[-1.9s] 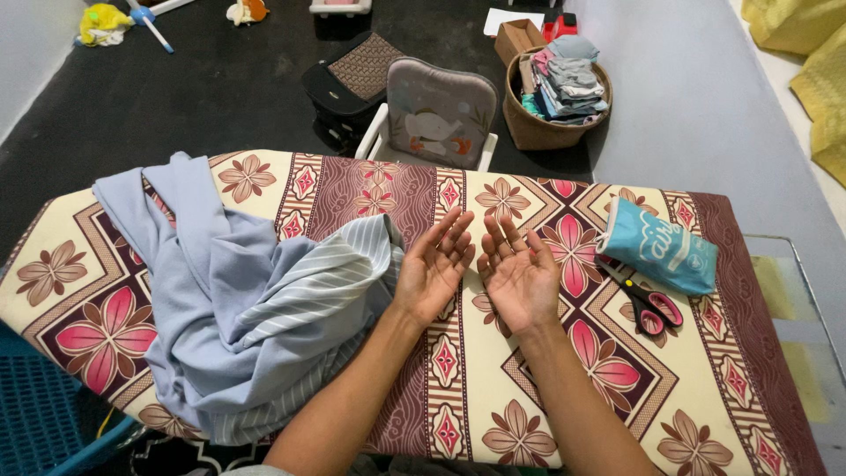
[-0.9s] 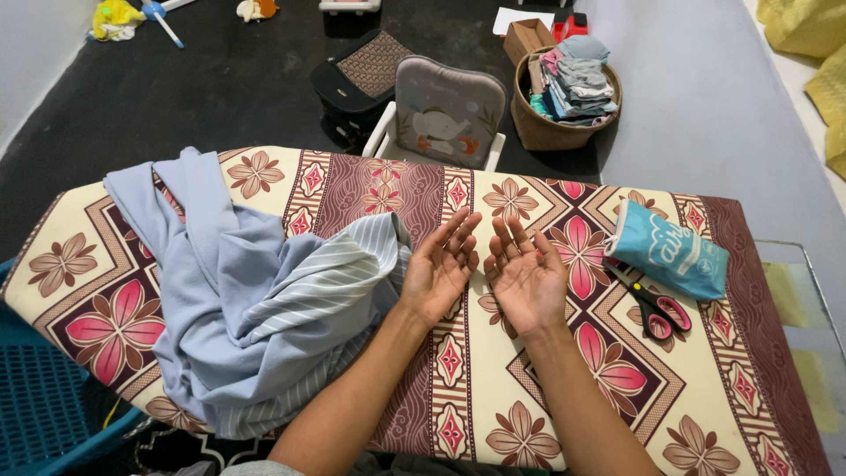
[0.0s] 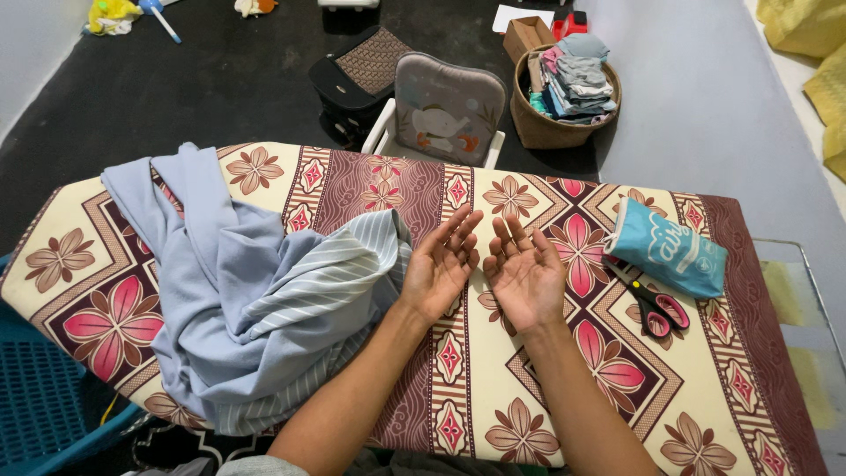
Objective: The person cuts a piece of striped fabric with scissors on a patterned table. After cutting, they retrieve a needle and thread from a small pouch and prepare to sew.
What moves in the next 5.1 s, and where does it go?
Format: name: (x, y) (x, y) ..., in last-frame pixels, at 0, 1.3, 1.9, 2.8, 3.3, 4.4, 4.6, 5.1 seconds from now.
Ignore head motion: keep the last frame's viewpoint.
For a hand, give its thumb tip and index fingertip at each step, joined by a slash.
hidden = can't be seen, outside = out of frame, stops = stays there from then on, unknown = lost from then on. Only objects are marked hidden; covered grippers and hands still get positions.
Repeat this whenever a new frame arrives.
light blue garment with striped panel: (263, 296) (267, 293) (326, 268) (338, 290) (377, 241) (348, 263) (366, 254) (353, 251)
left hand: (444, 224)/(467, 207) (427, 314)/(424, 270) (315, 195)/(327, 170) (239, 317)/(234, 293) (269, 142)/(255, 111) (236, 250)/(207, 223) (266, 243)/(250, 225) (171, 243)/(190, 243)
right hand: (538, 231)/(512, 220) (492, 320)/(492, 294) (466, 212)/(476, 182) (429, 257)/(439, 243) (496, 168)/(492, 157) (453, 238)/(458, 199) (445, 217)/(442, 178) (438, 192)/(450, 180)

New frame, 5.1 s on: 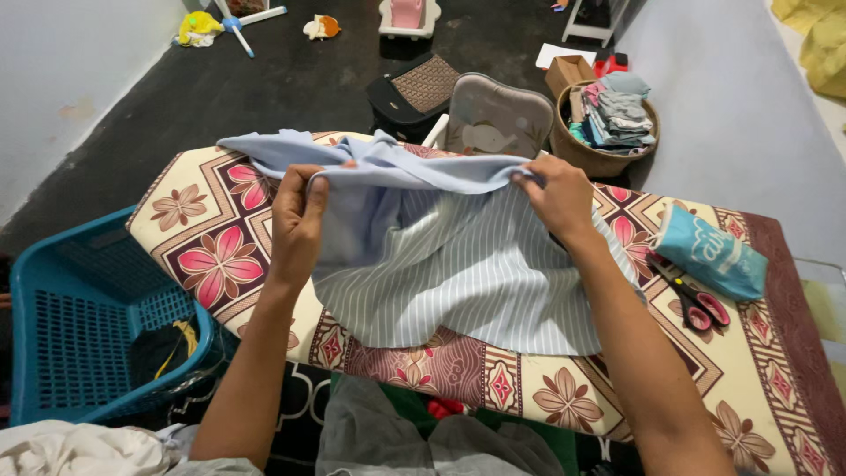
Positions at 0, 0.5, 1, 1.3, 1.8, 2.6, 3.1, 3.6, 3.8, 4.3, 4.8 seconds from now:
light blue garment with striped panel: (430, 225) (432, 236) (444, 226) (437, 222) (431, 223) (442, 203) (399, 209) stops
left hand: (323, 177)/(333, 181) (412, 310)/(415, 255) (359, 207)/(367, 209) (362, 236)/(380, 216) (567, 239)/(573, 217) (440, 190)/(436, 194) (412, 274)/(412, 267) (364, 216)/(366, 211) (351, 208)/(349, 206) (359, 289)/(355, 281) (497, 232)/(499, 200)
right hand: (513, 176)/(522, 169) (585, 258)/(584, 247) (612, 245)/(606, 234) (607, 252)/(574, 230) (604, 251)/(597, 230) (651, 159)/(654, 143) (543, 275)/(575, 255) (484, 279)/(520, 215) (484, 262)/(502, 223) (624, 175)/(609, 158) (602, 254)/(603, 224)

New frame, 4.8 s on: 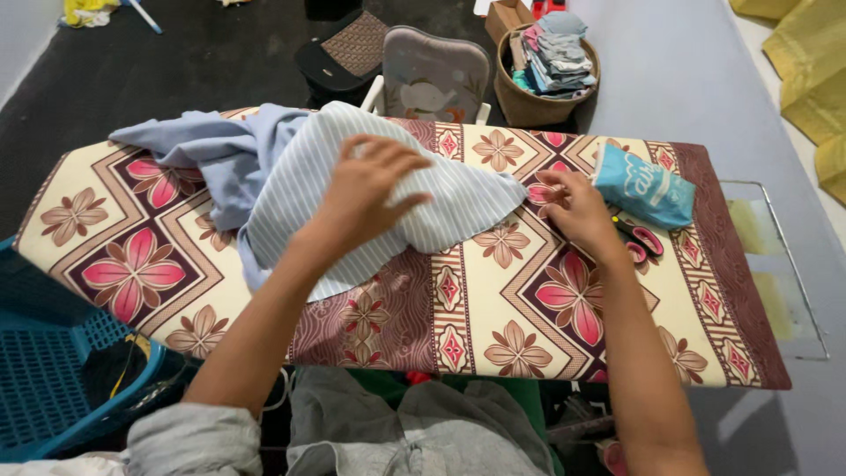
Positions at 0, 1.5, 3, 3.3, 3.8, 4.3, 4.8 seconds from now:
light blue garment with striped panel: (317, 185) (327, 180) (321, 163) (331, 161) (345, 170) (345, 167) (342, 165)
black and pink scissors: hidden (617, 219) (550, 155) (519, 165) (541, 220) (501, 233) (492, 219)
left hand: (426, 199)/(423, 166) (483, 238)/(485, 219) (455, 126)/(458, 134) (466, 112)/(465, 117) (449, 168)/(443, 173) (429, 158)/(434, 165) (432, 155)/(439, 164)
right hand: (541, 208)/(539, 177) (628, 240)/(628, 219) (509, 175)/(531, 154) (479, 195)/(498, 169) (517, 243)/(522, 230) (478, 265)/(493, 244) (472, 252)/(480, 230)

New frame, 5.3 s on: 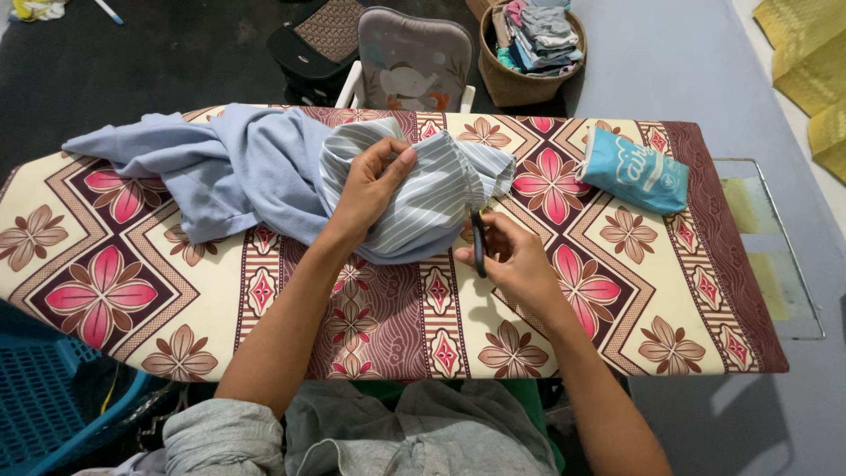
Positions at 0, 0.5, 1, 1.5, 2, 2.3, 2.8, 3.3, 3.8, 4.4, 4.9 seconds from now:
black and pink scissors: (477, 227) (477, 225) (510, 218) (521, 195) (540, 234) (514, 249) (495, 232) (495, 231) (501, 241) (484, 238) (516, 253)
left hand: (412, 154)/(420, 163) (413, 155)/(421, 162) (436, 159)/(434, 160) (473, 270)/(473, 235) (441, 222)/(439, 223) (424, 202)/(432, 208) (424, 202)/(420, 228) (421, 203)/(418, 231) (434, 223)/(430, 211) (427, 218)/(434, 210) (378, 227)/(395, 203)
right hand: (458, 255)/(465, 231) (464, 250)/(467, 231) (483, 232)/(498, 205) (485, 221)/(505, 195) (508, 245)/(525, 214) (491, 285)/(504, 239) (485, 268)/(497, 223) (488, 262)/(489, 228) (484, 286)/(488, 235) (473, 278)/(478, 233) (496, 288)/(495, 240)

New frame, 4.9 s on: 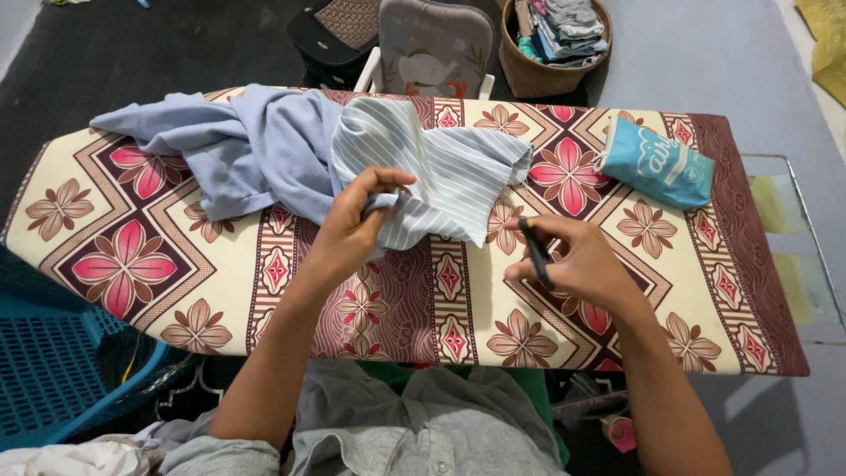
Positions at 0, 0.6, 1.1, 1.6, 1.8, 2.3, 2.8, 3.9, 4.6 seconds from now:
black and pink scissors: (530, 241) (480, 248) (483, 246) (469, 236) (474, 231) (480, 188) (486, 194) (504, 224) (515, 226)
left hand: (391, 211)/(408, 186) (411, 214)/(412, 203) (410, 211)/(411, 202) (418, 218)/(417, 203) (414, 217)/(413, 202) (376, 203)/(381, 163) (416, 217)/(419, 201) (449, 205)/(445, 208) (451, 212)/(452, 207)
right hand: (508, 275)/(509, 228) (478, 300)/(487, 261) (477, 295)/(476, 255) (464, 287)/(483, 246) (467, 273)/(476, 234) (446, 207)/(468, 157) (465, 220)/(469, 188) (496, 250)/(504, 217) (491, 261)/(499, 225)

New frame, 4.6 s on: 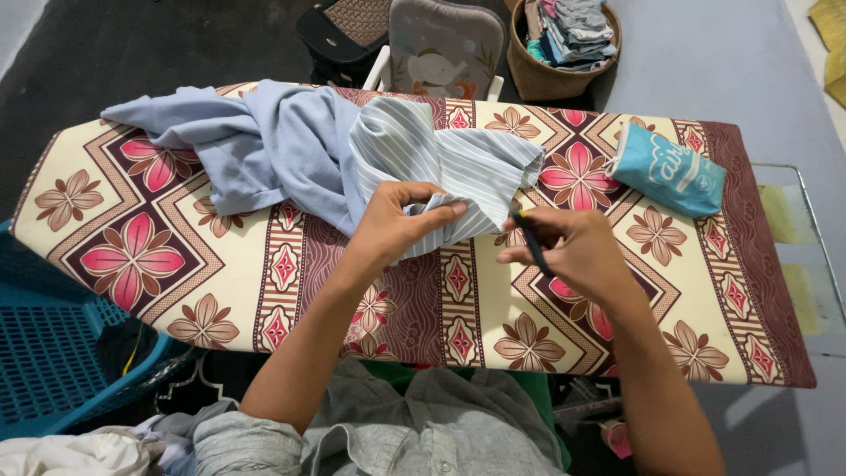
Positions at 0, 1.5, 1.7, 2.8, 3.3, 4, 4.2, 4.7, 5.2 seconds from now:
light blue garment with striped panel: (341, 159) (353, 179) (352, 179) (340, 179) stops
black and pink scissors: (525, 229) (547, 226) (519, 251) (603, 245) stops
left hand: (460, 213)/(460, 208) (439, 330)/(435, 314) (451, 291)/(468, 234) (428, 202)/(436, 172) (424, 202)/(423, 161) (438, 294)/(443, 195) (437, 297)/(444, 195) (448, 258)/(446, 197) (478, 259)/(478, 246)
right hand: (498, 263)/(507, 227) (523, 250)/(542, 217) (506, 271)/(513, 240) (499, 244)/(495, 216) (500, 232)/(496, 206) (469, 272)/(482, 261) (518, 247)/(527, 247) (454, 292)/(465, 279) (616, 253)/(627, 238)

